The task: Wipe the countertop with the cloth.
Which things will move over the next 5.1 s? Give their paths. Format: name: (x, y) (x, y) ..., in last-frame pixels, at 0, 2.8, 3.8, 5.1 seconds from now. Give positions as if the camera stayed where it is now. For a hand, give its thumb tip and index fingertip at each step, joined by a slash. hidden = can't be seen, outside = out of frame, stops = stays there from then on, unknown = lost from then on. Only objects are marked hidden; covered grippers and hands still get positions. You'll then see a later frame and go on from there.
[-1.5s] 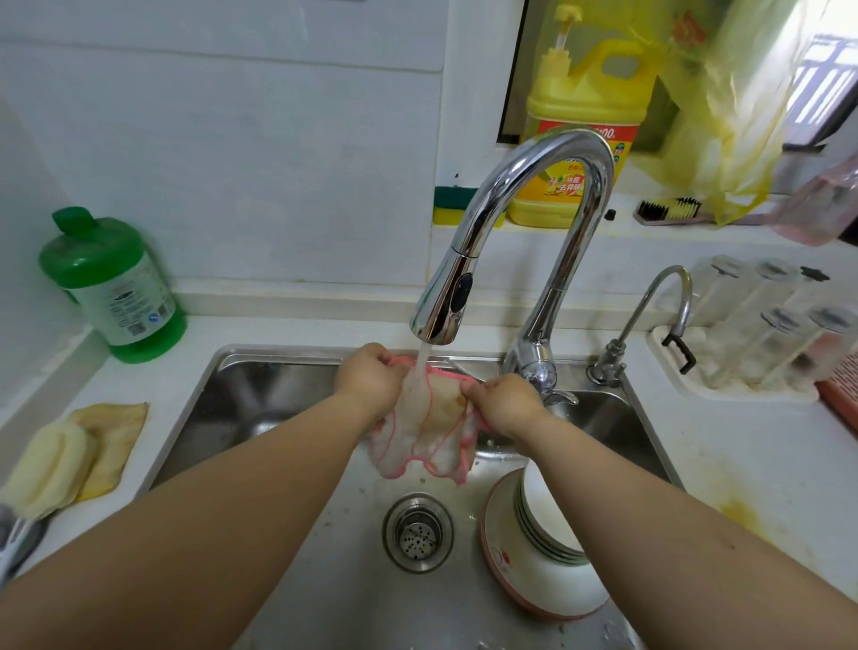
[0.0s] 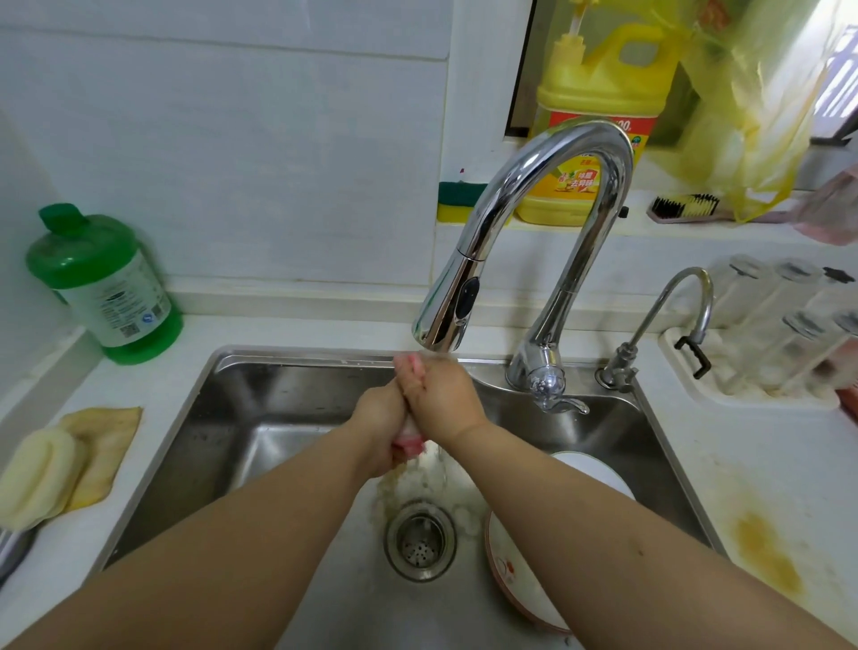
white cloth with pink trim: (409, 432) (403, 377) (417, 410) (400, 381)
left hand: (410, 373)/(423, 402) (399, 356)/(436, 368) (418, 368)/(414, 343) (378, 369)/(407, 383)
right hand: (400, 356)/(403, 386) (374, 356)/(394, 383) (436, 407)/(454, 384) (364, 376)/(380, 392)

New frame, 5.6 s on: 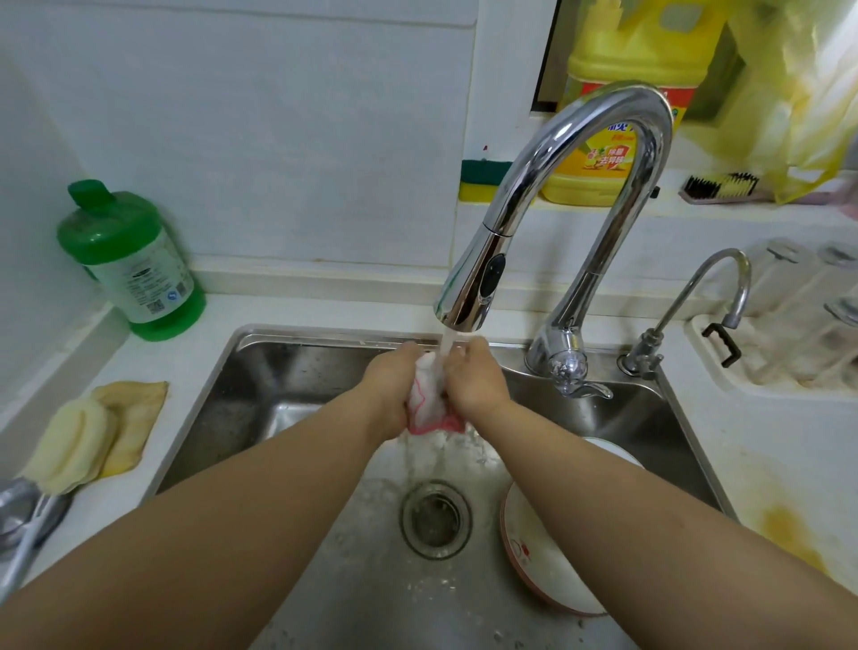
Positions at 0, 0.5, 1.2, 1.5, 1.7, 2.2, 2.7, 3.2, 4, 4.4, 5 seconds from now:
white cloth with pink trim: (430, 398) (426, 391) (425, 378) (425, 377) (425, 376) (424, 374) (427, 357) (437, 397) (444, 398) (442, 399) (424, 409)
chrome faucet lever handle: (593, 390) (593, 390) (593, 390) (593, 390) (593, 390) (593, 390) (593, 390) (593, 390) (594, 390) (594, 382) (594, 371)
left hand: (428, 359)/(437, 365) (403, 369)/(417, 340) (411, 343)/(443, 369) (405, 326)/(450, 345) (416, 333)/(445, 351) (404, 328)/(409, 349) (397, 339)/(421, 351) (423, 393)/(417, 384) (442, 395)/(446, 369) (436, 399)/(448, 370) (421, 430)/(448, 391)
right hand: (442, 345)/(442, 365) (437, 377)/(414, 411) (417, 336)/(422, 335) (391, 322)/(396, 353) (406, 316)/(416, 345) (432, 361)/(426, 365) (380, 348)/(393, 360) (453, 329)/(461, 363) (555, 412)/(554, 420) (576, 357)/(580, 368) (431, 405)/(420, 382)

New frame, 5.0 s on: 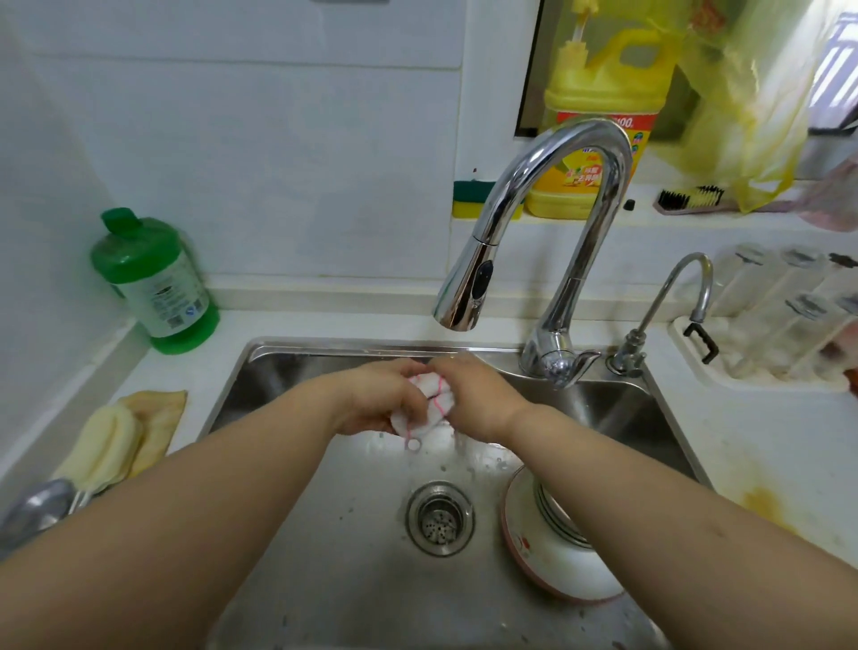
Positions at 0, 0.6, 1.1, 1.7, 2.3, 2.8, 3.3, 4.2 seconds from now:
white cloth with pink trim: (426, 405) (482, 434) (417, 421) (457, 422) (448, 428) (439, 434) (507, 486) hidden
left hand: (424, 422)/(447, 386) (435, 398)/(453, 377) (442, 441)/(447, 441) (449, 431)/(454, 407) (442, 441)/(457, 418) (445, 451)/(433, 446) (491, 444)/(495, 439) unknown
right hand: (432, 401)/(422, 381) (456, 446)/(463, 425) (445, 430)/(412, 361) (456, 450)/(456, 445) (444, 495)/(454, 479) (451, 463)/(446, 425) (498, 525)/(508, 505) unknown

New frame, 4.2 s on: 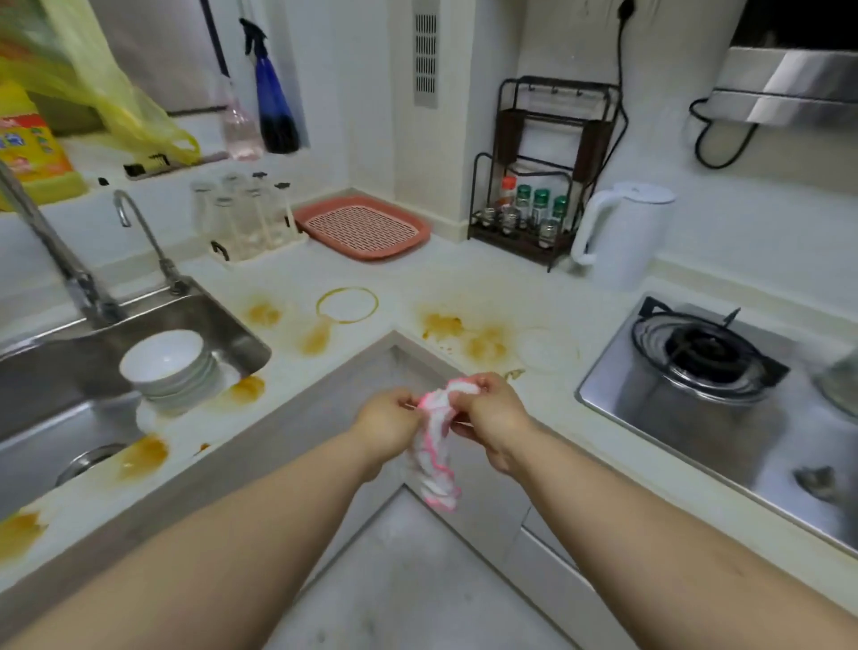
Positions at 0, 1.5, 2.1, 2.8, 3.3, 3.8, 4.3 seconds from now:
white cloth with pink trim: (437, 442) outside outside outside (470, 485) (556, 370) (524, 363)
trash bin with black liner: hidden outside outside outside (343, 555) (429, 472) (446, 457)
left hand: (433, 415)/(430, 421) outside outside outside (258, 545)/(257, 549) (372, 449)/(373, 455) (391, 429)/(384, 431)
right hand: (450, 401)/(451, 386) outside outside outside (480, 457)/(471, 462) (558, 346)/(561, 334) (526, 363)/(523, 349)

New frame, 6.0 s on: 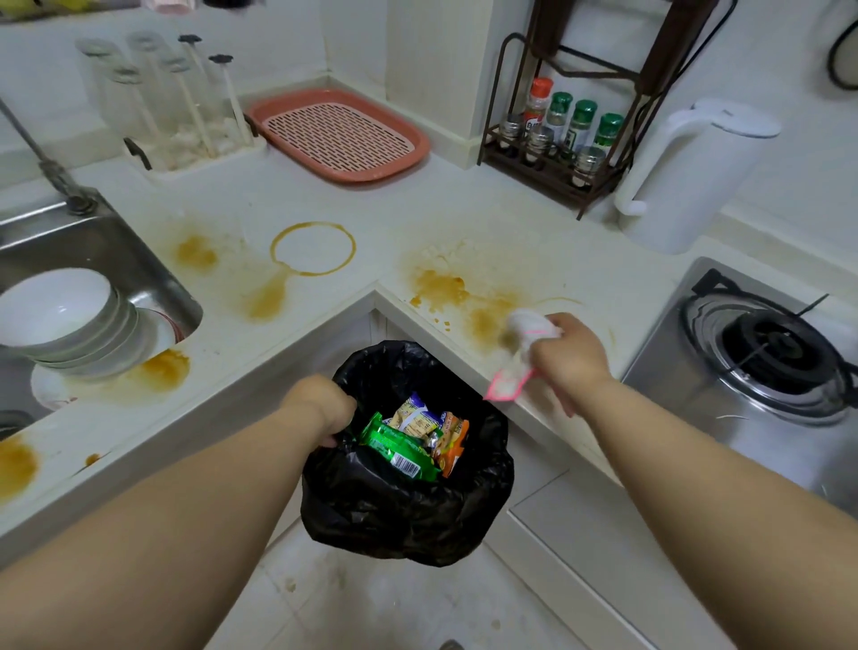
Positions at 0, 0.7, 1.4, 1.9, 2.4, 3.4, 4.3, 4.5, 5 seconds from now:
white cloth with pink trim: (520, 351) (437, 403) (263, 538) outside outside outside (696, 577) (814, 634) outside
trash bin with black liner: (406, 452) (387, 439) outside outside outside outside hidden hidden hidden
left hand: (342, 406)/(339, 417) (326, 405)/(322, 413) outside outside outside outside (681, 509)/(714, 510) (764, 605)/(788, 578) outside
right hand: (533, 341)/(527, 329) (452, 381)/(435, 376) (236, 507)/(246, 511) outside outside outside (707, 576)/(668, 533) outside/(841, 582) outside

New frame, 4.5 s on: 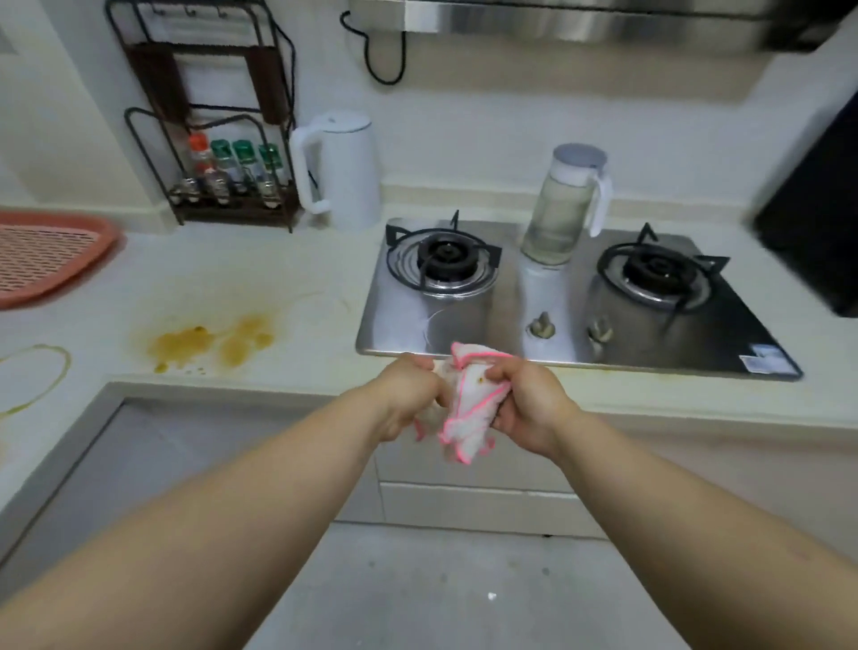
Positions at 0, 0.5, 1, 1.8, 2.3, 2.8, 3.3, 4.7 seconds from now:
white cloth with pink trim: (465, 399) (619, 402) outside (769, 392) (749, 368) (752, 391) (730, 390) (702, 392)
left hand: (442, 403)/(442, 380) (619, 379)/(632, 379) (751, 404)/(743, 392) (648, 376)/(654, 351) (595, 377)/(597, 354) (573, 381)/(571, 353) (562, 381)/(563, 348) (665, 403)/(657, 355)
right hand: (489, 385)/(460, 364) (609, 401)/(616, 361) outside (762, 398)/(755, 382) (736, 384)/(736, 360) (756, 390)/(764, 381) (726, 395)/(720, 391) (696, 407)/(686, 397)

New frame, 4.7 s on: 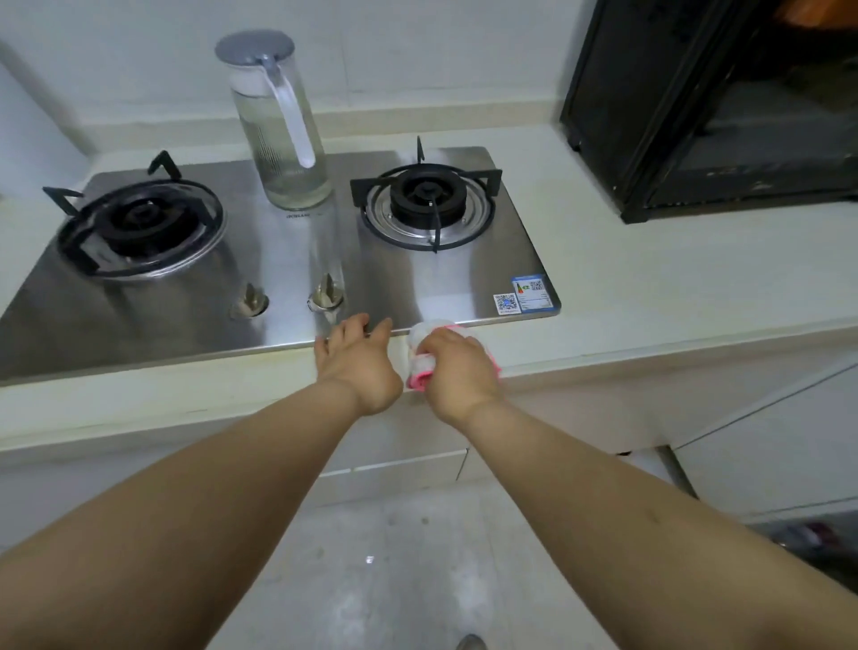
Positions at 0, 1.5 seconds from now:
white cloth with pink trim: (432, 351) (572, 302)
left hand: (381, 376)/(385, 312) (438, 367)/(449, 305)
right hand: (422, 373)/(417, 360) (566, 314)/(554, 309)

